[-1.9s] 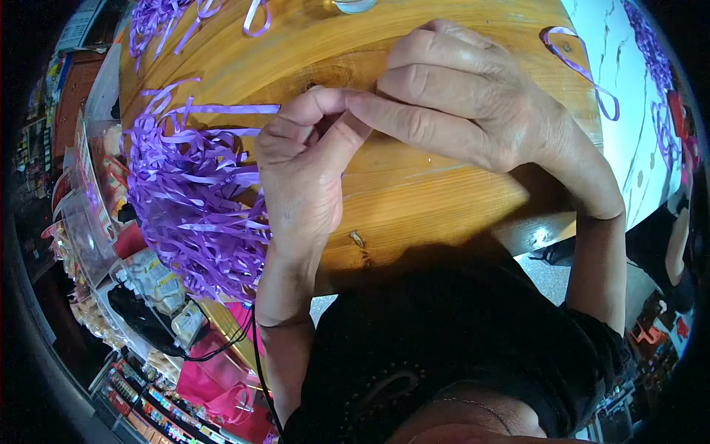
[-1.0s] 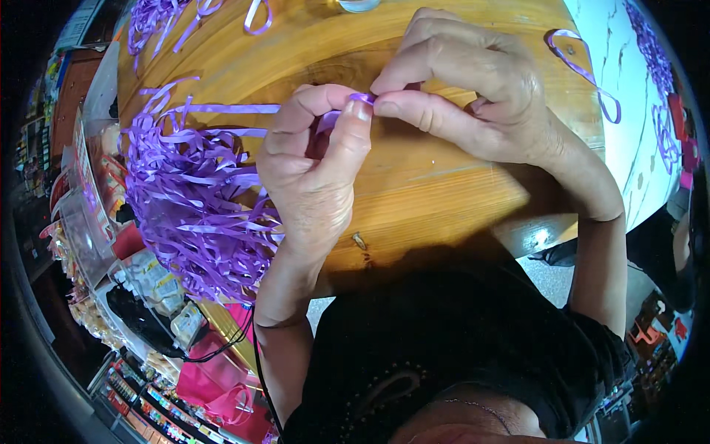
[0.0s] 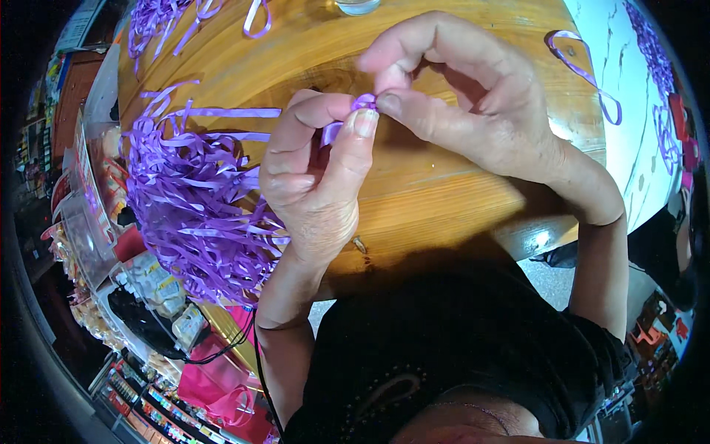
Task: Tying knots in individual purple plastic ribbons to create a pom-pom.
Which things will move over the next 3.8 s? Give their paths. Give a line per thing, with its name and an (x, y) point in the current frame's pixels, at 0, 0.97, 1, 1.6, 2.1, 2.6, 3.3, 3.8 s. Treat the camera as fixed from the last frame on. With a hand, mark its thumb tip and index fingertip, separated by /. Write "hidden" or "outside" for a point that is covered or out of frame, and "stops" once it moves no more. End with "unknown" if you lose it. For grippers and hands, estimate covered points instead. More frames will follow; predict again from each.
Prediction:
purple plastic ribbon: (359, 107) (364, 116) (364, 116) (366, 112) (336, 137) (336, 113) (343, 128) (383, 267)
left hand: (367, 122)/(352, 110) (356, 135)/(346, 113) (358, 135)/(347, 112) (366, 132)/(353, 104) (369, 135)/(360, 115) (324, 123)/(317, 114) (342, 142)/(330, 129) (158, 340)/(157, 307)
right hand: (390, 102)/(374, 70) (398, 127)/(387, 111) (398, 126)/(390, 112) (403, 107)/(399, 98) (406, 136)/(381, 102) (424, 88)/(412, 39) (392, 134)/(375, 81) (428, 279)/(421, 271)

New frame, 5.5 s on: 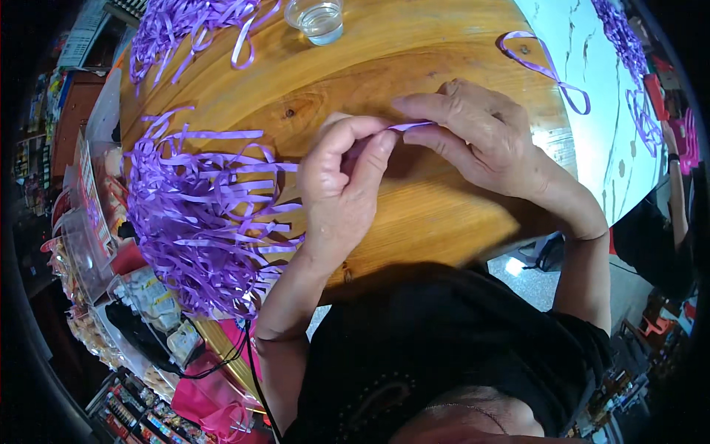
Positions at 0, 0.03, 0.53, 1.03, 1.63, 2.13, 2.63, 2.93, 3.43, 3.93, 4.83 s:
purple plastic ribbon: (397, 128) (394, 126) (385, 141) (383, 142) (381, 120) (388, 126) (392, 133) (355, 149) (351, 145) (342, 146) (366, 127)
left hand: (391, 137)/(385, 126) (387, 137)/(381, 128) (378, 148)/(378, 140) (377, 148)/(376, 141) (379, 133)/(373, 120) (396, 140)/(385, 127) (391, 143)/(387, 136) (388, 139)/(386, 130) (381, 141)/(376, 135) (367, 139)/(362, 134) (366, 140)/(358, 127)
right hand: (421, 137)/(402, 102) (424, 133)/(407, 96) (425, 152)/(398, 123) (426, 140)/(408, 122) (404, 138)/(382, 125) (408, 133)/(395, 118) (412, 145)/(393, 125) (421, 150)/(387, 124) (408, 96)/(395, 80) (387, 132)/(384, 122) (380, 127)/(381, 130)

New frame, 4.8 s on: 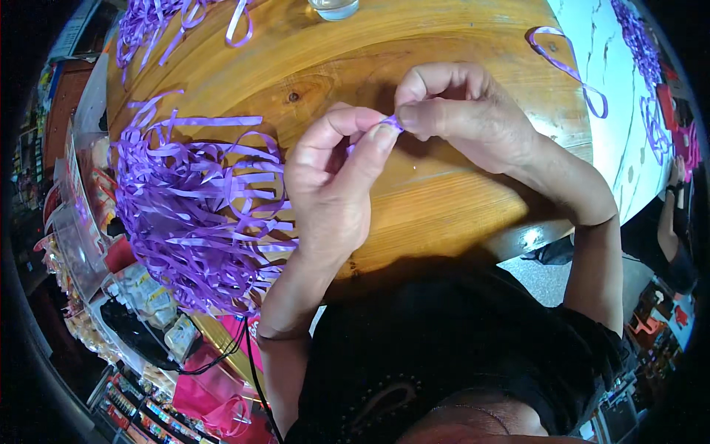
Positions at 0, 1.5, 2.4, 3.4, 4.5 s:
purple plastic ribbon: (389, 122) (379, 120) (393, 130) (362, 117) (301, 103)
left hand: (389, 137)/(381, 122) (371, 137)/(365, 121) (397, 149)/(390, 135) (363, 131)/(359, 122) (295, 114)/(291, 110)
right hand: (407, 124)/(407, 127) (419, 137)/(413, 116) (419, 135)/(421, 135) (453, 91)/(439, 57) outside

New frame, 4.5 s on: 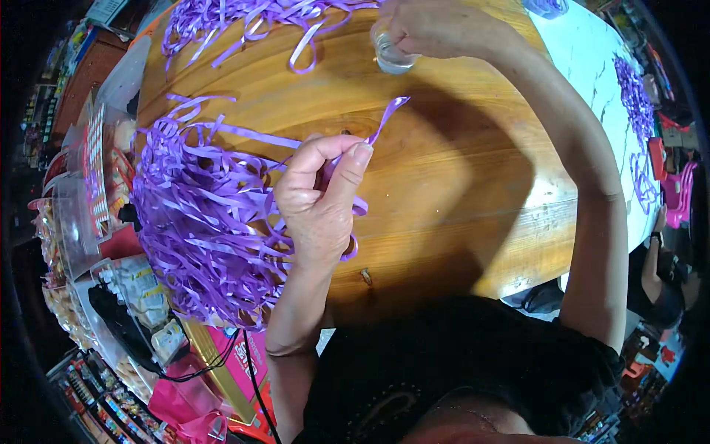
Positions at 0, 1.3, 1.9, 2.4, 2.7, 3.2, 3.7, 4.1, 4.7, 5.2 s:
purple plastic ribbon: (371, 140) (396, 157) (382, 136) (394, 145) (393, 146) (384, 158) (402, 162) (395, 153) stops
left hand: (364, 147)/(361, 144) (383, 151)/(375, 143) (392, 153)/(381, 139) (403, 160)/(393, 150) (399, 157)/(391, 149) (394, 159)/(390, 151) (402, 160)/(397, 155) (393, 157)/(389, 151) (391, 162)/(390, 152) (396, 164)/(392, 153)
right hand: (401, 42)/(365, 34) (433, 176)/(418, 167) (408, 153)/(387, 136) (416, 153)/(411, 142) (416, 153)/(401, 128) (421, 170)/(402, 142) (447, 152)/(429, 129) (420, 162)/(421, 144) (414, 159)/(408, 148) (442, 168)/(429, 137)

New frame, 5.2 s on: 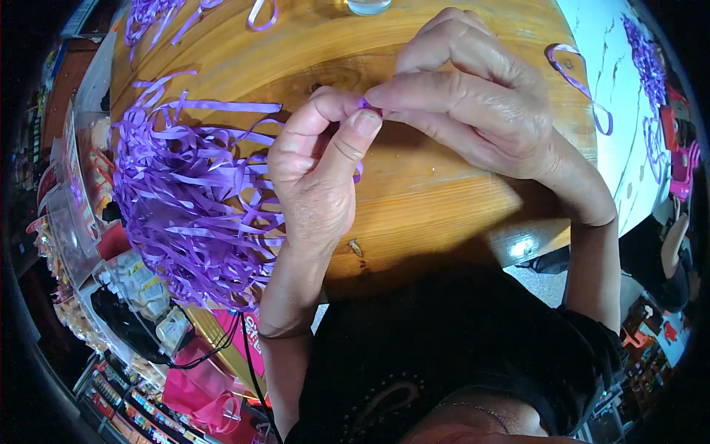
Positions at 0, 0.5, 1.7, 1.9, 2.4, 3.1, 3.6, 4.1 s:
purple plastic ribbon: (367, 107) (368, 116) (353, 181) (373, 106) (381, 116) (519, 197) (439, 192) (375, 271)
left hand: (370, 118)/(364, 104) (387, 124)/(381, 101) (378, 118)/(371, 109) (357, 114)/(351, 109) (369, 124)/(362, 117) (341, 249)/(341, 232) (360, 242)/(354, 226) (390, 270)/(387, 255)
right hand: (429, 118)/(404, 77) (409, 100)/(412, 92) (417, 127)/(409, 94) (438, 114)/(425, 81) (429, 131)/(394, 67) (639, 174)/(642, 158) (587, 118)/(602, 97) (421, 281)/(408, 277)

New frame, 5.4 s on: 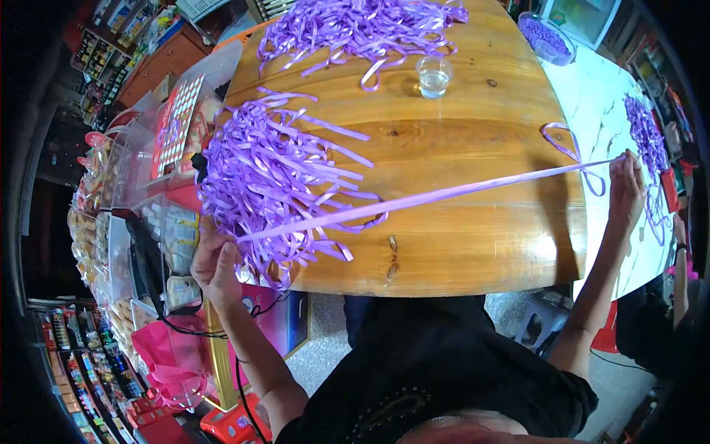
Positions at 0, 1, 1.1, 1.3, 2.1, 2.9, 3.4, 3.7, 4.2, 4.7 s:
purple plastic ribbon: (427, 198) (421, 212) (422, 211) (412, 217) (406, 216) (414, 208) stops
left hand: (227, 244)/(228, 240) (348, 173)/(357, 164) (352, 174)/(361, 166) (378, 187)/(385, 182) (401, 189)/(410, 200) (416, 201)/(408, 188) (406, 197)/(403, 189) stops
right hand: (627, 161)/(624, 148) (540, 143)/(531, 126) (526, 149)/(519, 130) (457, 184)/(451, 165) (425, 197)/(418, 184) (425, 195)/(417, 182) (426, 195)/(419, 183) (425, 195)/(418, 185) (425, 193)/(418, 183) (424, 199)/(418, 187)

